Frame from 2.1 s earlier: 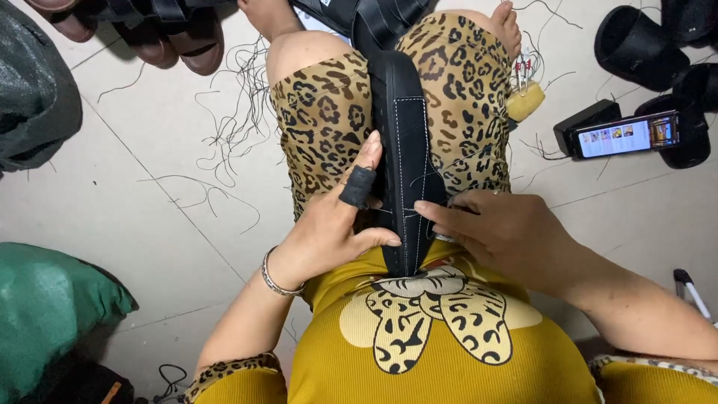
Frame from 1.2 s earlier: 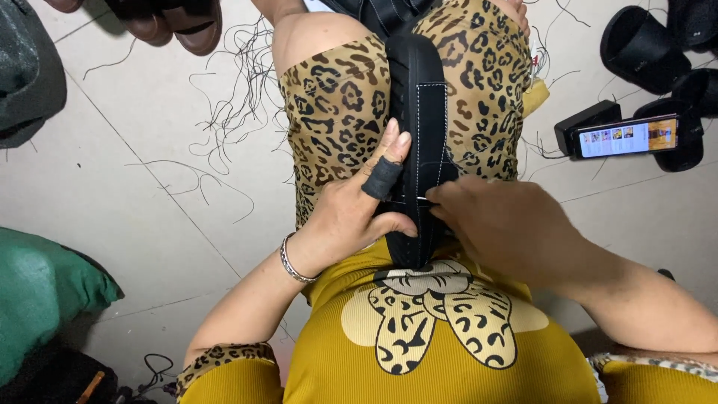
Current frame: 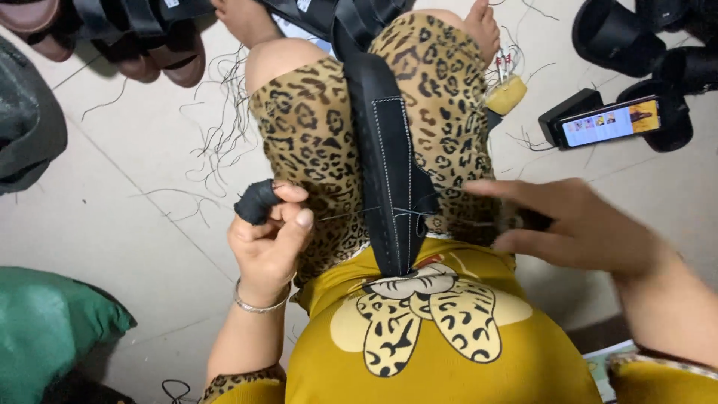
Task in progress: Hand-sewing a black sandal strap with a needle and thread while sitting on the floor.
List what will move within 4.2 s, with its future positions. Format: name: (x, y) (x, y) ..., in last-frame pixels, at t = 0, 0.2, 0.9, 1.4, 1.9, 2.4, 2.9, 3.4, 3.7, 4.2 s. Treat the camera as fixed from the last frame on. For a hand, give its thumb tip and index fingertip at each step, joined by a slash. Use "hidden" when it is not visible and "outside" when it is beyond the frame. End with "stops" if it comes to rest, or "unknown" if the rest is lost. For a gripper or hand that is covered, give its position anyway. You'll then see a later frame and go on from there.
sewing awl with hooked needle: (510, 221) (468, 213) (434, 206) (428, 218) (602, 99) (433, 221) (477, 201) (460, 181) (449, 187) (445, 197)
sewing thread: (353, 214) (350, 211) (346, 202) (343, 203) (344, 215) (388, 223) (408, 216) (349, 203) (371, 206) (371, 206)
left hand: (304, 209)/(296, 190) (295, 208)/(288, 193) (280, 188)/(279, 176) (259, 176)/(256, 164) (146, 190)/(135, 172) (355, 282)/(362, 270) (386, 257)/(361, 279) (314, 196)/(285, 163) (386, 229)/(368, 142) (391, 223)/(371, 145)
right hand: (500, 248)/(473, 191) (438, 232)/(435, 229) (418, 191)/(434, 203) (414, 205)/(413, 198) (586, 82)/(587, 87) (440, 228)/(423, 200) (484, 147)/(485, 196) (453, 202)/(423, 182) (452, 209)/(412, 195) (459, 227)/(418, 186)

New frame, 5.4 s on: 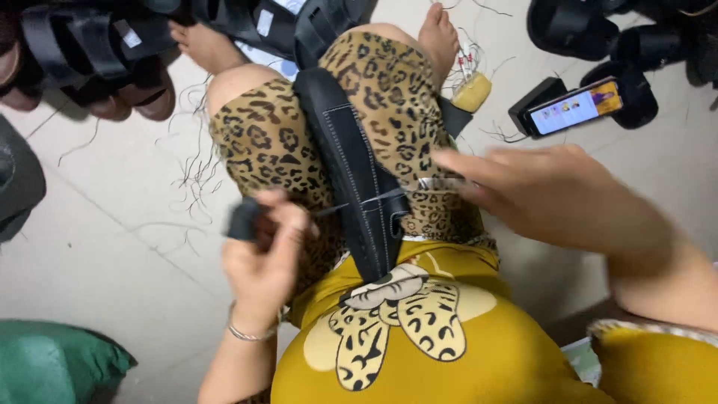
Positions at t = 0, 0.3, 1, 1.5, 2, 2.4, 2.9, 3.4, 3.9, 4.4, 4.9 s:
black sandal with white stitching: (353, 174) (353, 174) (353, 174) (341, 181) (357, 177) (357, 177) (340, 177) (339, 154) (339, 154) (339, 154) (346, 145)
sewing awl with hooked needle: (462, 185) (459, 198) (447, 225) (439, 195) (458, 181) (445, 197) (419, 201) (436, 200) (448, 198) (441, 160) (414, 170)
sewing thread: (353, 204) (327, 202) (364, 232) (381, 211) (375, 197) (348, 207) (377, 216) (352, 204) (365, 190) (348, 184) (343, 184)
left hand: (300, 220)/(280, 196) (225, 188)/(194, 161) (162, 196)/(149, 220) (363, 209)/(358, 199) (331, 215)/(313, 185) (285, 205)/(262, 189) (363, 219)/(356, 225) (301, 228)/(306, 211) (233, 173)/(249, 147) (112, 99)/(145, 111) (356, 212)/(321, 129)
right hand: (471, 186)/(441, 147) (431, 219)/(420, 202) (419, 254)/(430, 257) (406, 197)/(403, 218) (430, 193)/(416, 165) (403, 226)/(398, 179) (401, 200)/(379, 214) (474, 90)/(462, 80) (444, 214)/(427, 190) (419, 125)/(420, 162) (418, 194)/(380, 173)

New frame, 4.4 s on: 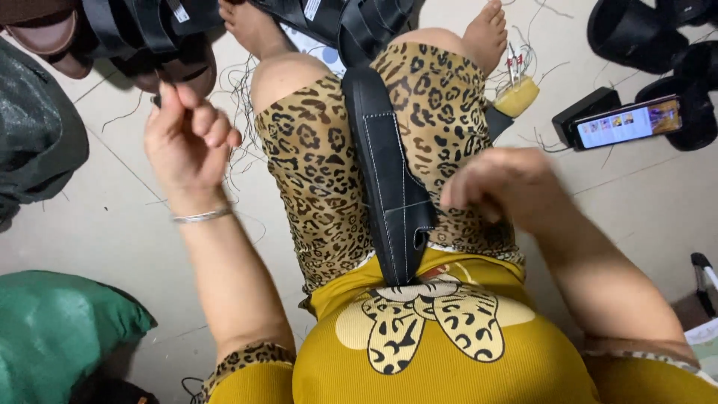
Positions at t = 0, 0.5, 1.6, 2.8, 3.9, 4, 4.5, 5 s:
black sandal with white stitching: (387, 176) (397, 177) (399, 187) (400, 187) (398, 180) (401, 187) (399, 174) (384, 174)
sewing awl with hooked needle: (489, 202) (457, 203) (426, 210) (434, 222) (457, 233) (467, 224) (507, 191) (433, 205)
sewing thread: (387, 209) (383, 210) (379, 218) (370, 208) (390, 227) (402, 216) (388, 199) (377, 210)
left hand: (159, 88)/(190, 104) (390, 238)/(370, 153) (359, 220)/(349, 215) (323, 211)/(319, 190) (392, 240)/(359, 254) (390, 251)/(362, 278) (336, 247)/(337, 202) (385, 267)/(361, 210)
right hand: (473, 163)/(465, 198) (455, 226)/(422, 202) (418, 215)/(417, 191) (450, 204)/(444, 198) (479, 233)/(449, 259) (493, 169)/(484, 224) (470, 172)/(461, 142) (410, 207)/(407, 159)

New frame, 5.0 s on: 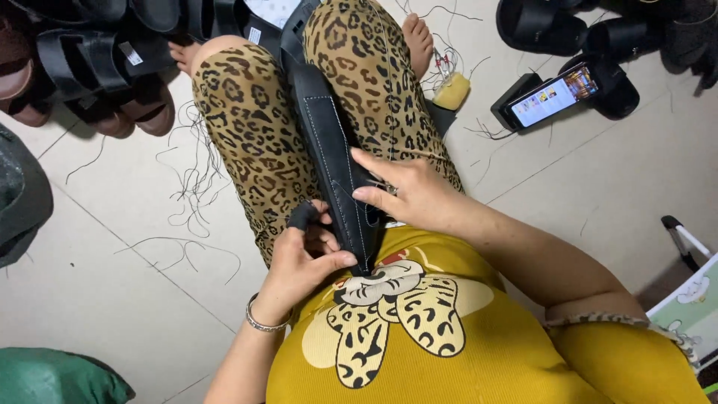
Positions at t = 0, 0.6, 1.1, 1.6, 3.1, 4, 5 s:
black sandal with white stitching: (334, 168) (360, 175) (350, 171) (356, 170) (356, 174) (338, 180) (348, 170)
sewing awl with hooked needle: (384, 186) (506, 107) (404, 173) (404, 178) (454, 177) (394, 185) (414, 182)
sewing thread: (340, 208) (350, 204) (333, 200) (333, 200) (344, 191) (365, 189) (346, 199)
left hand: (356, 260)/(326, 212) (177, 185)/(172, 176) (352, 223)/(316, 138) (356, 220)/(322, 141) (313, 204)/(300, 200) (354, 222)/(352, 236) (299, 221)/(286, 179)
right hand: (363, 192)/(351, 149) (502, 116)/(515, 46) (402, 197)/(368, 185) (413, 200)/(373, 181) (485, 192)/(439, 171) (361, 197)/(373, 203) (403, 137)/(407, 143)

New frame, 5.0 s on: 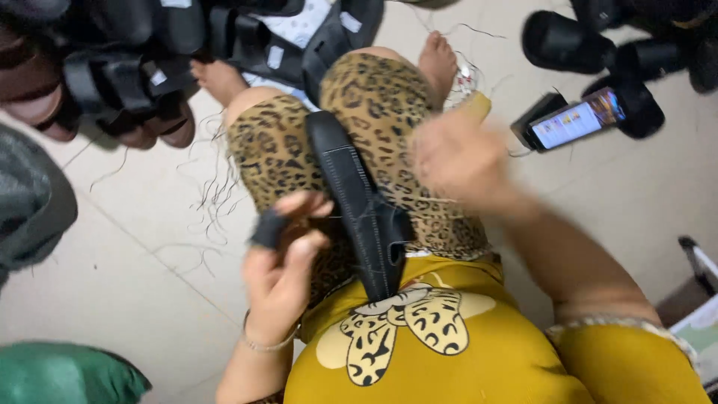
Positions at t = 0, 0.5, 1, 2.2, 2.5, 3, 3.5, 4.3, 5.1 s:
black sandal with white stitching: (361, 204) (361, 204) (361, 204) (360, 174) (353, 175) stops
sewing awl with hooked needle: (427, 203) (435, 201) (434, 179) (415, 183) (371, 181) (398, 187) (454, 174) (414, 177) (382, 218)
sewing thread: (359, 218) (368, 201) (352, 191) (358, 194) (358, 194) (349, 195) (378, 195) (363, 194) (344, 221)
left hand: (313, 239)/(302, 197) (293, 206)/(325, 199) (169, 98)/(203, 108) (373, 213)/(338, 138) (371, 212)/(335, 137) (332, 215)/(337, 206) (349, 195)/(335, 191) (381, 265)/(374, 265) (336, 317)/(332, 307)
right hand: (418, 159)/(421, 165) (429, 211)/(422, 192) (424, 157)/(440, 179) (444, 216)/(388, 175) (372, 185)/(375, 170) (394, 196)/(384, 159) (452, 200)/(424, 170) (400, 187)/(393, 201) (362, 230)/(338, 225)

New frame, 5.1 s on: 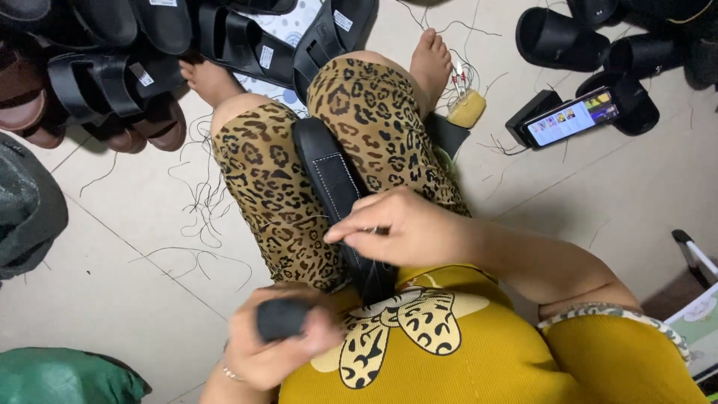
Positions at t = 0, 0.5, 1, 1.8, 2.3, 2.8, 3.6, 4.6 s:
black sandal with white stitching: (340, 202) (340, 202) (340, 202) (340, 202) (348, 184) stops
sewing awl with hooked needle: (376, 230) (578, 57) (414, 232) (408, 199) (405, 178) (365, 187) (414, 166) (399, 175)
sewing thread: (337, 236) (368, 211) (360, 229) (354, 186) (341, 201) (341, 201) (371, 194) (349, 196)
left hand: (329, 341)/(325, 330) (305, 252)/(314, 244) (229, 241)/(236, 221) (228, 168)/(192, 138) (358, 226)/(316, 142) (367, 222)/(305, 140) (338, 210)/(329, 204) (342, 210)/(328, 189)
right hand: (356, 243)/(330, 239) (561, 44)/(562, 28) (414, 238)/(412, 237) (449, 167)/(433, 141) (410, 202)/(371, 187) (376, 192)/(374, 179) (455, 155)/(416, 146) (404, 196)/(365, 184)

